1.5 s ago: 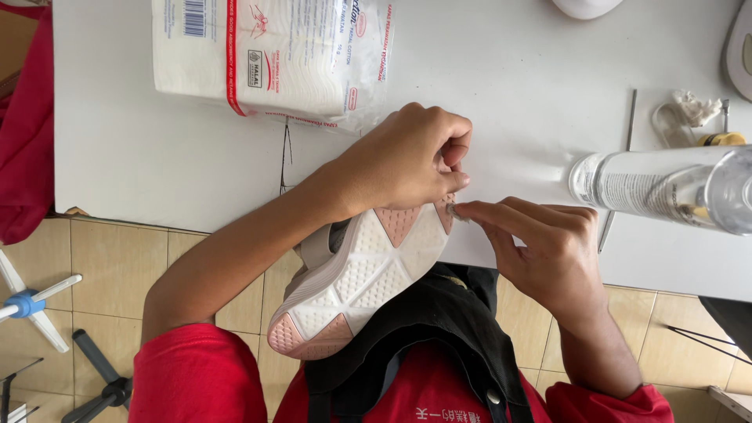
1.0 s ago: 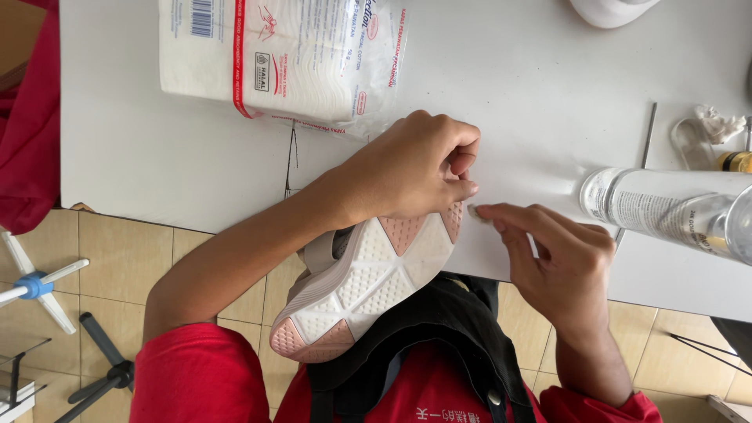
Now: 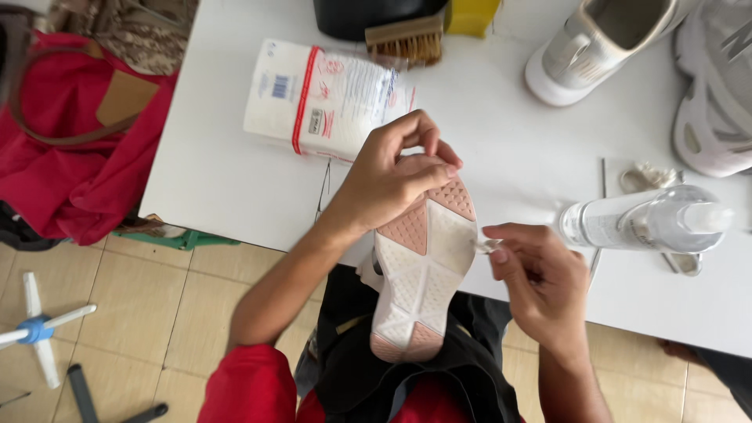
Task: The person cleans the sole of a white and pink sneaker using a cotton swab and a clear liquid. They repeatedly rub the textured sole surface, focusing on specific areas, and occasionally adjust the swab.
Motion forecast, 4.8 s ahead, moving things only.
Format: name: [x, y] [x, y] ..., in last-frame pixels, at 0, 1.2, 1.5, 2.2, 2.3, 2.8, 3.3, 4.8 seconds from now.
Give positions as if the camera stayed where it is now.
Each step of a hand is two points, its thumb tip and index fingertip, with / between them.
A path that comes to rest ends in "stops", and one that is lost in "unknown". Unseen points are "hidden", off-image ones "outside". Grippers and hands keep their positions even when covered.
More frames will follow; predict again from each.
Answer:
white and pink sneaker: [421, 258] [411, 269] [416, 273] [421, 281] [422, 281] stops
cotton swab on a thin metal stick: [486, 247] [450, 252] [465, 250] [451, 255] [447, 255] [452, 254] [473, 245] [471, 232]
left hand: [452, 172]/[435, 159] [420, 218]/[445, 234] [423, 217]/[449, 232] [426, 221]/[449, 235] [424, 220]/[447, 234] [431, 221]/[449, 235] [432, 221]/[452, 233] [460, 240]/[462, 230]
right hand: [495, 241]/[488, 230] [472, 252]/[461, 252] [491, 247]/[469, 252] [476, 257]/[461, 255] [475, 255]/[457, 257] [488, 262]/[457, 263] [501, 244]/[479, 251] [477, 241]/[478, 224]

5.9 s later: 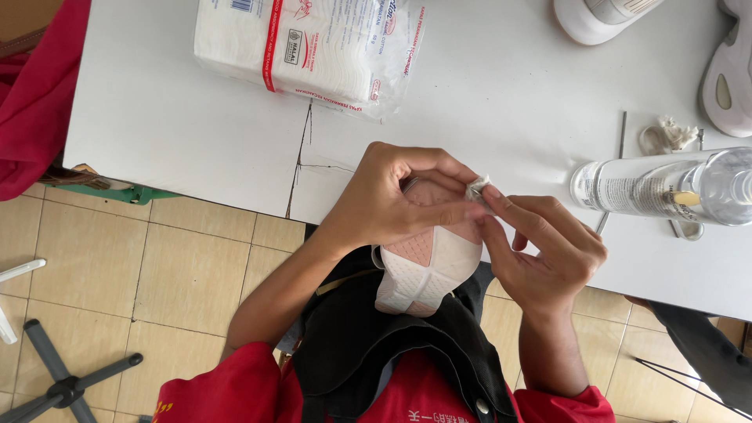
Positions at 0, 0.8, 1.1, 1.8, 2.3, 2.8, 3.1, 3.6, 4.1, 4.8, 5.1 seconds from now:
white and pink sneaker: [427, 243] [427, 245] [426, 248] [374, 241] [380, 236] [382, 220] stops
cotton swab on a thin metal stick: [477, 189] [484, 204] [485, 200] [458, 214] [474, 195] [465, 190] [491, 194] [480, 193] [468, 197] [465, 193] [482, 199]
left hand: [481, 218]/[484, 188] [478, 206]/[478, 195] [482, 204]/[482, 198] [490, 168]/[469, 151] [449, 169]/[473, 168] [448, 219]/[473, 166] [444, 223]/[474, 168] [448, 222]/[475, 166] [453, 221]/[479, 165] [452, 222]/[471, 160] [450, 224]/[472, 162]
right hand: [483, 198]/[491, 195] [497, 208]/[495, 201] [489, 192]/[493, 198] [480, 216]/[462, 215] [500, 200]/[481, 192] [517, 200]/[476, 194] [519, 192]/[500, 197] [517, 197]/[479, 199] [498, 197]/[478, 205] [497, 191]/[476, 197] [511, 199]/[493, 198]

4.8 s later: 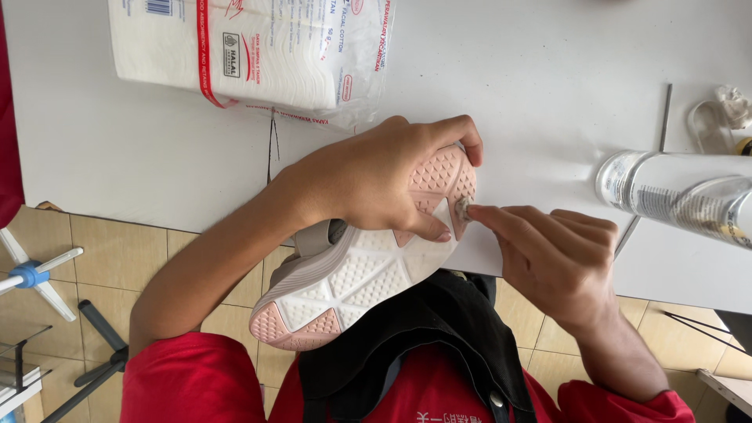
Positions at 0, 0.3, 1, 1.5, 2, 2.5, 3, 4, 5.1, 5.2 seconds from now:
cotton swab on a thin metal stick: [464, 209] [484, 214] [470, 218] [487, 206] [491, 178] [469, 213] [485, 212] [465, 205] [470, 208] [465, 205]
right hand: [502, 205]/[476, 215] [519, 212]/[496, 215] [507, 216]/[485, 221] [523, 201]/[501, 207] [523, 183]/[502, 189] [508, 207]/[483, 221] [520, 208]/[499, 213] [508, 208]/[477, 208] [503, 205]/[484, 212] [490, 207]/[474, 211]

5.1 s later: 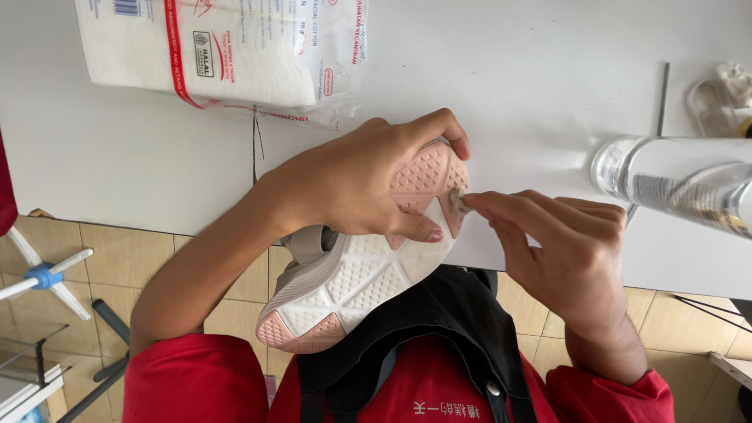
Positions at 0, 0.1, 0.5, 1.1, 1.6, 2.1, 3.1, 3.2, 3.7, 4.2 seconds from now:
white and pink sneaker: [362, 253] [363, 253] [361, 255] [360, 256] [361, 263] [359, 277] [358, 282] [357, 283] [358, 275] [361, 270]
cotton swab on a thin metal stick: [459, 201] [454, 198] [476, 199] [469, 204] [498, 187] [505, 194] [503, 202] [506, 202] [509, 200] [493, 180]
left hand: [437, 247]/[458, 164] [438, 245]/[457, 170] [437, 246]/[458, 168] [438, 246]/[459, 170] [439, 241]/[462, 131] [500, 226]/[511, 190] [497, 252]/[492, 216] [497, 235]/[487, 225] [498, 215]/[478, 193] [482, 194]/[494, 185]
right hand: [492, 197]/[473, 205] [480, 199]/[463, 204] [500, 192]/[485, 204] [490, 202]/[476, 215] [524, 190]/[517, 185] [530, 190]/[529, 182] [529, 198]/[535, 197] [526, 199]/[532, 196] [512, 191]/[523, 188] [506, 191]/[505, 182]

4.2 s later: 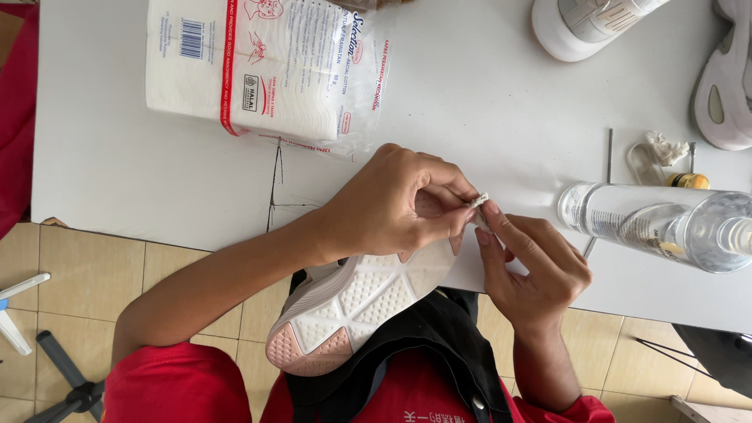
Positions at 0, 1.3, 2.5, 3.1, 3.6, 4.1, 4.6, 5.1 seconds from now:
cotton swab on a thin metal stick: [479, 208] [489, 227] [479, 235] [464, 219] [444, 220] [449, 218] [450, 211] [441, 212]
left hand: [472, 217]/[481, 211] [486, 236]/[485, 227] [482, 239]/[475, 236] [443, 278]/[462, 208] [444, 273]/[459, 205] stops
right hand: [488, 220]/[488, 211] [453, 249]/[501, 213] [480, 226]/[485, 226] [487, 220]/[474, 223] [517, 236]/[453, 224] [480, 215]/[459, 226] [471, 215]/[456, 222] [468, 213]/[445, 216]

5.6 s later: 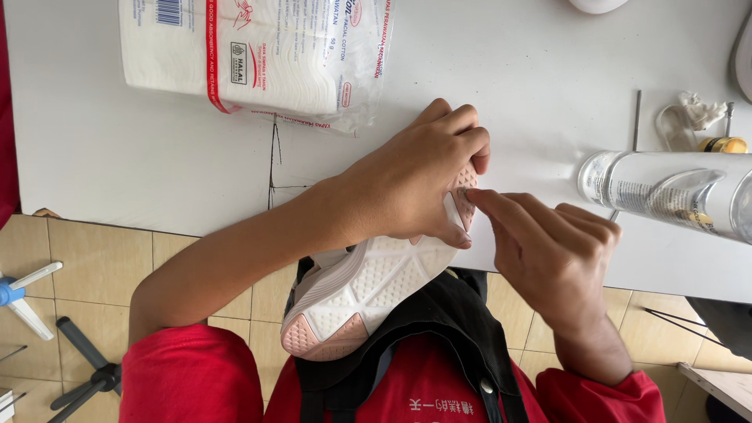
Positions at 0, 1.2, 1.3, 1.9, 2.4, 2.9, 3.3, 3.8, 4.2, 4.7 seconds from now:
cotton swab on a thin metal stick: [463, 194] [486, 191] [501, 181] [481, 203] [494, 205] [506, 194] [507, 193] [524, 201] [528, 179] [510, 185]
left hand: [462, 251]/[475, 178] [464, 256]/[474, 182] [466, 258]/[476, 180] [464, 252]/[478, 176] [478, 271]/[515, 172] [507, 212]/[509, 194] [510, 216]/[515, 189] [508, 199]/[506, 192] [521, 223]/[522, 191] [500, 197]/[506, 184]
right hand: [501, 190]/[470, 199] [506, 189]/[489, 196] [522, 178]/[510, 181] [519, 204]/[490, 207] [521, 205]/[504, 206] [521, 195]/[531, 194] [508, 201]/[514, 202] [511, 200]/[524, 169] [534, 181]/[536, 175] [535, 185]/[525, 186]

